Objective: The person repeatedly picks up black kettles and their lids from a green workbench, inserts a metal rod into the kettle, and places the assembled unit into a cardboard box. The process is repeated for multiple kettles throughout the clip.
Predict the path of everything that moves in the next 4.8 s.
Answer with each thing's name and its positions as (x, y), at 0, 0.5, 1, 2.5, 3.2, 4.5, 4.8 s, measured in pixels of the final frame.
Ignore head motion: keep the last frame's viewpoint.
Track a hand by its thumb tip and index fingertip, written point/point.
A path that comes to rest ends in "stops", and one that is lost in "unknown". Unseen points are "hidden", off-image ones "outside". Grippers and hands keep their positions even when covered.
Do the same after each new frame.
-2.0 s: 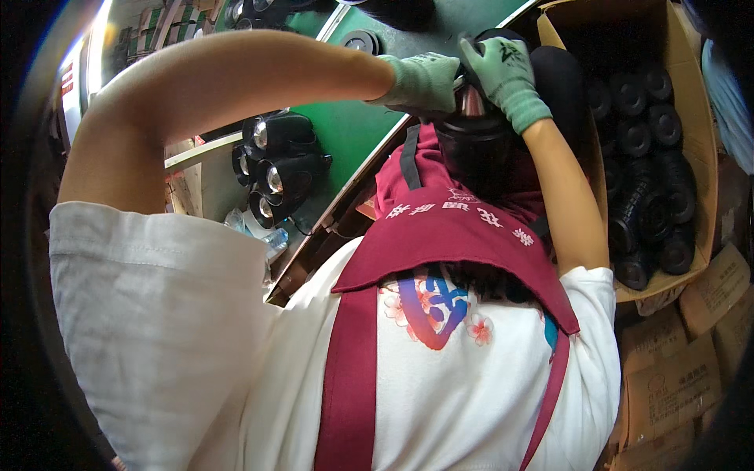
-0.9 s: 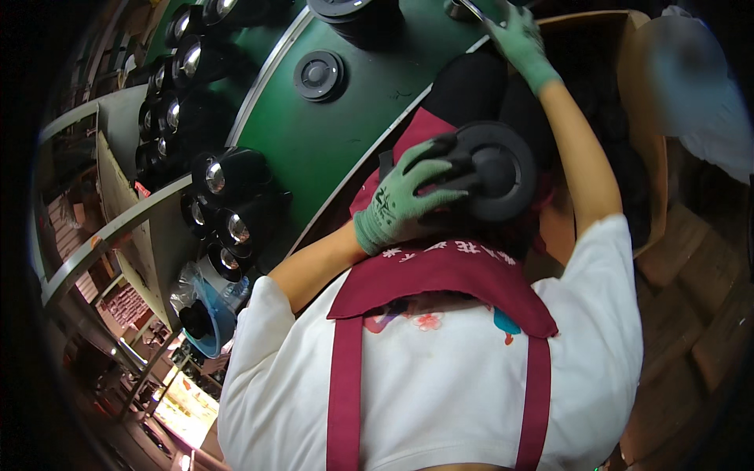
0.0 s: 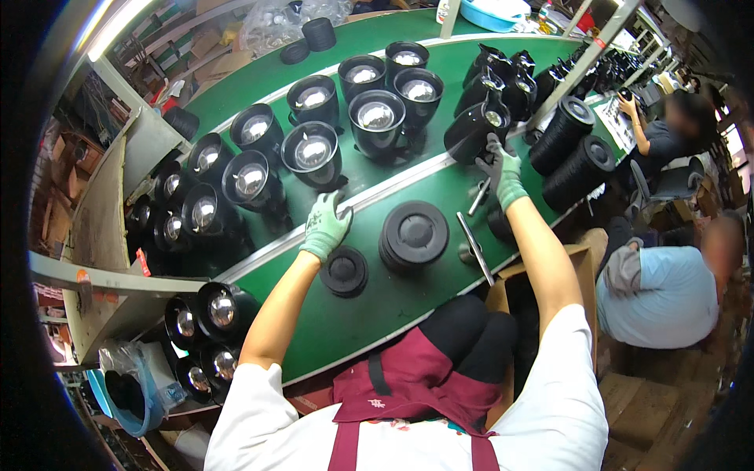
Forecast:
black kettle: (476, 130) (452, 119) (471, 117) stops
black kettle: (417, 97) (417, 97) (461, 65) (349, 346) (411, 367) (429, 380) (426, 380)
round black lid: (416, 232) (416, 232) (416, 232) (414, 224) (487, 383) (504, 390) (512, 388)
left hand: (347, 212)/(338, 195) (352, 237)/(336, 210) (350, 230)/(335, 204) (354, 369)/(358, 348) (369, 370)/(377, 343) (382, 374)/(390, 353) (366, 368)/(376, 346)
right hand: (487, 138)/(493, 135) (461, 105)/(490, 100) (459, 94)/(459, 76) (397, 240)/(409, 182) (451, 412)/(485, 359) (494, 373)/(483, 345) (502, 395)/(499, 362)

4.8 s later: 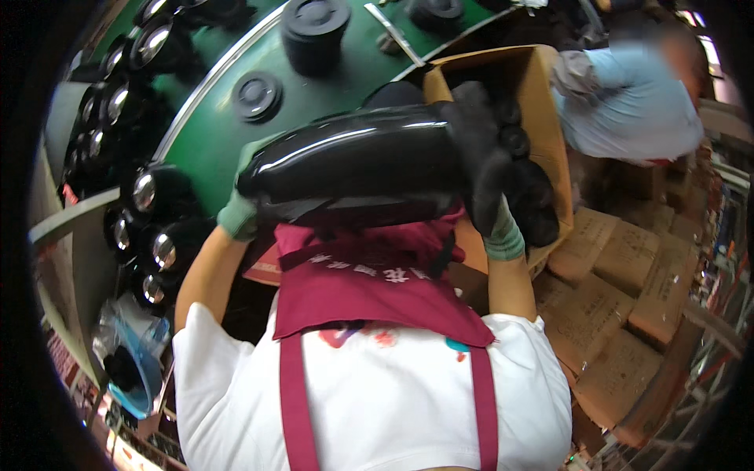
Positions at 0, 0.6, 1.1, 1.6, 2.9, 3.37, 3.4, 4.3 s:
black kettle: (359, 167) (368, 177) (401, 143) (417, 152) (428, 174) (434, 173) (432, 173) (408, 187)
metal T-handle wrench: (392, 35) (392, 35) (392, 35) (392, 35) (442, 130) (432, 138) (431, 138) (421, 145)
round black lid: (469, 153) (449, 169) (491, 144) (477, 156) (423, 172) (401, 183) (398, 180) (385, 171)
left hand: (279, 164)/(286, 137) (317, 163)/(325, 119) (289, 98)/(337, 109) (359, 108)/(362, 105) (438, 126)/(424, 118) (419, 139)/(407, 132) (420, 140)/(407, 133) (430, 108)/(460, 71)
right hand: (455, 157)/(441, 120) (419, 174)/(429, 137) (491, 163)/(495, 97) (484, 145)/(492, 108) (460, 140)/(450, 117) (471, 104)/(456, 103) (477, 94)/(463, 99) (422, 110)/(404, 92)

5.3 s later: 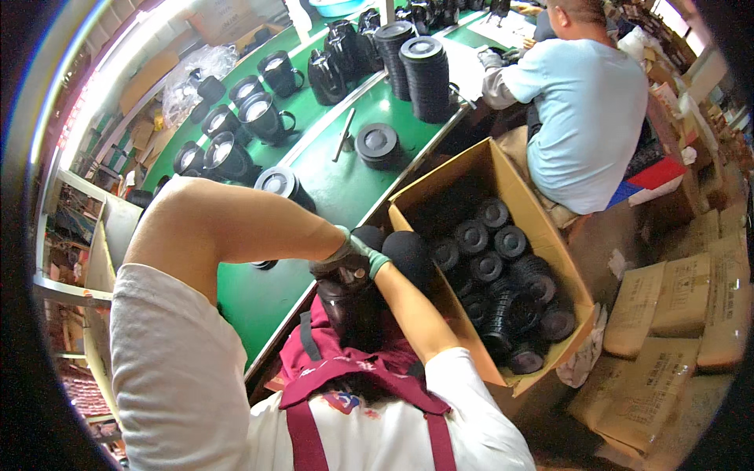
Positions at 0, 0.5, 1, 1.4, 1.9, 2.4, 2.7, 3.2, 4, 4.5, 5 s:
black kettle: (351, 306) (349, 300) (353, 314) (352, 311) (358, 301) (274, 199) (318, 99) (308, 89) stops
black kettle: (279, 73) (279, 73) (279, 73) (279, 73) (279, 73) (279, 73) (279, 73) (279, 73) (287, 56) (333, 94) (328, 290)
metal T-handle wrench: (351, 266) (345, 256) (342, 275) (347, 275) (368, 184) (353, 187) (343, 189) stops
round black lid: (344, 277) (337, 262) (345, 294) (345, 296) (366, 286) hidden hidden hidden hidden hidden hidden
left hand: (381, 256)/(371, 249) (350, 270)/(343, 261) (344, 282)/(333, 277) (326, 275)/(348, 255) (352, 321)/(355, 269) (233, 209)/(247, 200) (232, 172)/(239, 168) (268, 227)/(267, 213) (262, 229)/(261, 217) (264, 220)/(259, 207) (281, 303)/(288, 275)
right hand: (320, 255)/(315, 248) (315, 245)/(308, 236) (326, 237)/(328, 236) (353, 257)/(367, 258) (382, 193)/(395, 186) (335, 212)/(331, 182) (354, 112)/(353, 101) (309, 97)/(322, 91) (281, 64)/(281, 55) (350, 115)/(355, 96) (352, 276)/(354, 254)

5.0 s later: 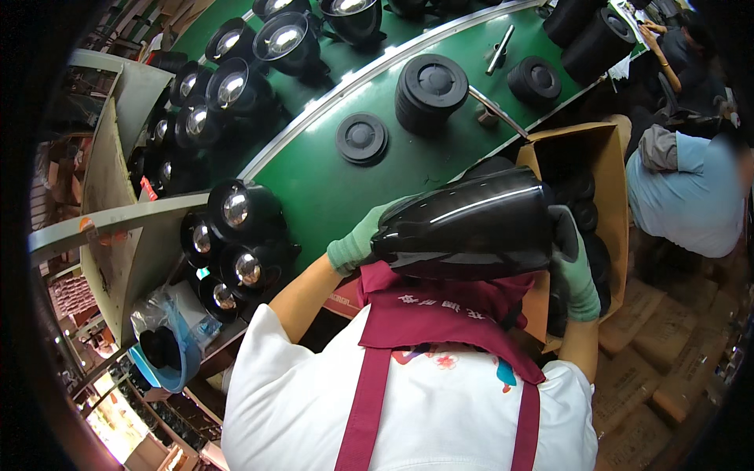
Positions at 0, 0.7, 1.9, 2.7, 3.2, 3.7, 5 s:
black kettle: (465, 226) (381, 199) (466, 248) (473, 233) (477, 235) (476, 228) (472, 247)
round black lid: (435, 81) (425, 69) (547, 254) (567, 264) (564, 259) (565, 253) (559, 266)
left hand: (410, 232)/(421, 196) (377, 232)/(379, 211) (417, 251)/(428, 214) (427, 233)/(436, 198) (426, 201)/(433, 184) (440, 238)/(456, 214) (426, 218)/(443, 208)
right hand: (539, 242)/(538, 214) (414, 87)/(421, 40) (539, 237)/(525, 207) (567, 257)/(565, 208) (573, 245)/(563, 200) (552, 290)/(581, 219) (582, 262)/(567, 208)

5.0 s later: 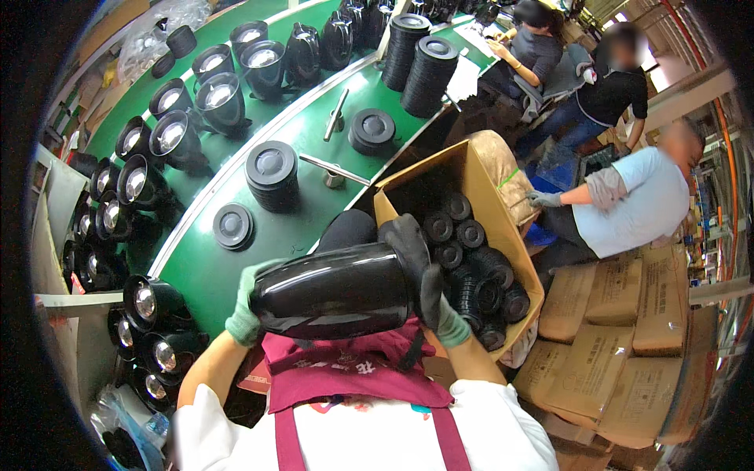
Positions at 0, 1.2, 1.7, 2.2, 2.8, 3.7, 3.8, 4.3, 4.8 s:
black kettle: (333, 292) (359, 284) (364, 270) (387, 288) (365, 289) (379, 293) (376, 295) (364, 299) (361, 296)
metal T-handle wrench: (335, 172) (335, 172) (335, 172) (335, 172) (339, 172) (383, 252) (375, 254) (367, 265) (368, 261)
round black lid: (410, 280) (421, 279) (434, 271) (417, 279) (373, 268) (380, 279) (372, 278) (361, 285) (362, 277)
left hand: (281, 275)/(296, 264) (319, 277)/(330, 232) (310, 252)/(303, 224) (353, 266)/(340, 250) (355, 287)/(344, 249) (372, 252)/(364, 241) (371, 251)/(362, 246) (377, 211)/(381, 216) (362, 211)/(341, 183)
right hand: (430, 267)/(405, 228) (409, 271)/(398, 253) (419, 288)/(430, 238) (421, 308)/(438, 272) (352, 187)/(359, 167) (398, 250)/(386, 227) (398, 257)/(385, 230) (399, 309)/(392, 301) (366, 226)/(364, 208)

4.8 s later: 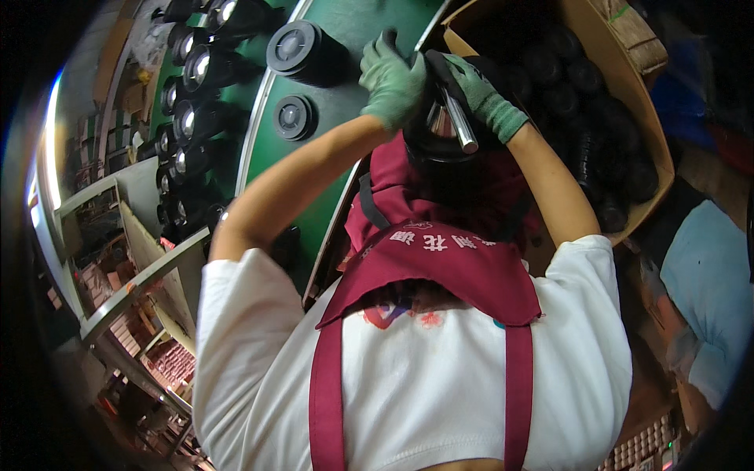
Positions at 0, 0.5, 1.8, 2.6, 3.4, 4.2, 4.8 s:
black kettle: (448, 159) (421, 161) (312, 61) outside outside stops
black kettle: hidden hidden outside outside outside (314, 153) (329, 163)
metal T-handle wrench: (451, 114) (410, 98) hidden (374, 25) stops
round black lid: (443, 135) (412, 132) hidden hidden hidden hidden hidden
left hand: (422, 54)/(385, 31) (416, 126)/(400, 124) (231, 88)/(255, 73) outside outside (340, 177)/(343, 135) (355, 168)/(364, 141)
right hand: (436, 72)/(428, 51) (391, 71)/(401, 78) (395, 7)/outside outside outside (422, 155)/(430, 108) (322, 85)/(312, 86)

